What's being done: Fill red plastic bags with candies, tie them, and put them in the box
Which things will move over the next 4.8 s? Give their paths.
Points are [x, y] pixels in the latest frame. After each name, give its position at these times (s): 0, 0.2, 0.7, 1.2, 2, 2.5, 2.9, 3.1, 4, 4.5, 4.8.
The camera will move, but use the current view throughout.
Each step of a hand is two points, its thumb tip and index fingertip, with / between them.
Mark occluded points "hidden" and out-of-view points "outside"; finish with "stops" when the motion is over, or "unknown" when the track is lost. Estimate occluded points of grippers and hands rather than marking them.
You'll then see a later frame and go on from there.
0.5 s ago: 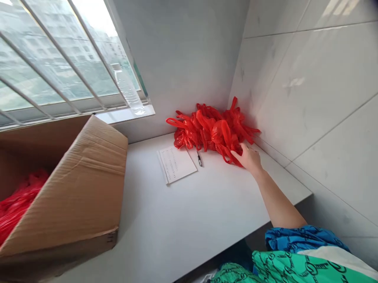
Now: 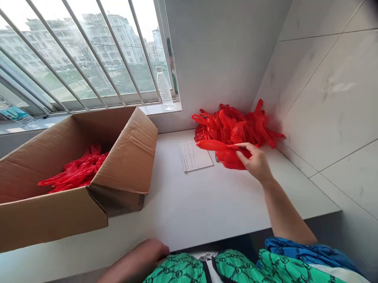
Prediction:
tied red plastic bag: [230, 156] [201, 171] [184, 195] [195, 187] [191, 182] [188, 181] [199, 187] [199, 184] [189, 186] stops
right hand: [240, 151]/[236, 147] [212, 167]/[206, 163] [201, 187]/[196, 188] [203, 188]/[199, 185] [202, 180]/[196, 179] [203, 175]/[202, 176] [206, 183]/[203, 165] [206, 176]/[204, 160] [194, 185]/[192, 166] [194, 179]/[194, 178] [194, 177]/[193, 177]

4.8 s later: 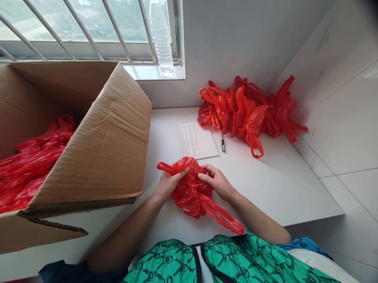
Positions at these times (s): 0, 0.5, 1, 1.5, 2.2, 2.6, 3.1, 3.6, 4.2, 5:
tied red plastic bag: [191, 188] [194, 186] [199, 182] [197, 185] [194, 182] [191, 184] [199, 155] [200, 157] [186, 147] [192, 148]
left hand: [189, 168]/[188, 169] [185, 166]/[189, 160] [190, 175]/[189, 157] [186, 171]/[190, 157] [181, 166]/[179, 155] [180, 168]/[181, 165] [188, 151]/[192, 149] [198, 155]/[198, 151] [174, 140]/[178, 142] [186, 145]/[187, 142]
right hand: [199, 175]/[196, 172] [205, 168]/[202, 169] [209, 164]/[205, 164] [205, 170]/[202, 165] [201, 177]/[199, 166] [215, 161]/[211, 156] [209, 148]/[204, 137] [220, 135]/[213, 125] [197, 135]/[198, 130] [203, 145]/[200, 138]

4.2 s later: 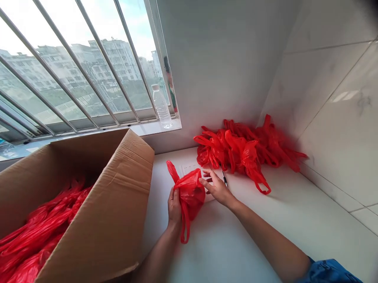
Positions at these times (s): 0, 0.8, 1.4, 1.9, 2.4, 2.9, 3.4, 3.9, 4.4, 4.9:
tied red plastic bag: [191, 193] [196, 193] [197, 191] [198, 198] [200, 202] [199, 203] [200, 206] [199, 208] [195, 203] [198, 203]
left hand: [179, 187]/[183, 188] [190, 191]/[192, 187] [186, 189]/[191, 187] [194, 192]/[196, 191] [192, 191]/[199, 191] [197, 198]/[200, 187] [197, 195]/[202, 191] [194, 196]/[202, 194] [191, 192]/[201, 191] [192, 192]/[200, 189]
right hand: [200, 179]/[201, 172] [207, 189]/[203, 181] [211, 184]/[204, 180] [207, 189]/[200, 184] [207, 187]/[202, 185] [209, 185]/[207, 191] [205, 192]/[200, 191] [207, 189]/[203, 196] [202, 197]/[196, 195] [202, 197]/[195, 193]

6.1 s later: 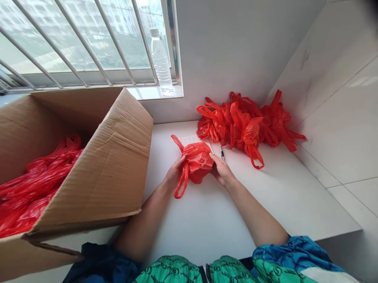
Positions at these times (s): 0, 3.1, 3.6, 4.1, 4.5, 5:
tied red plastic bag: [251, 134] [251, 134] [255, 130] [222, 158] [192, 173] [192, 169]
right hand: [210, 152]/[204, 154] [214, 153]/[210, 154] [251, 139]/[257, 137] [237, 146]/[232, 147] [208, 160]/[206, 162] [200, 170]/[199, 164]

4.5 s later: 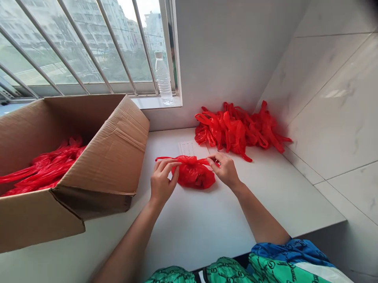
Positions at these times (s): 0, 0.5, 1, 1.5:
left hand: [179, 168]/[183, 166] [180, 172]/[182, 164] [193, 177]/[196, 169] [172, 167]/[170, 164]
right hand: [208, 161]/[206, 163] [201, 171]/[199, 166] [201, 170]/[199, 167] [202, 170]/[204, 165]

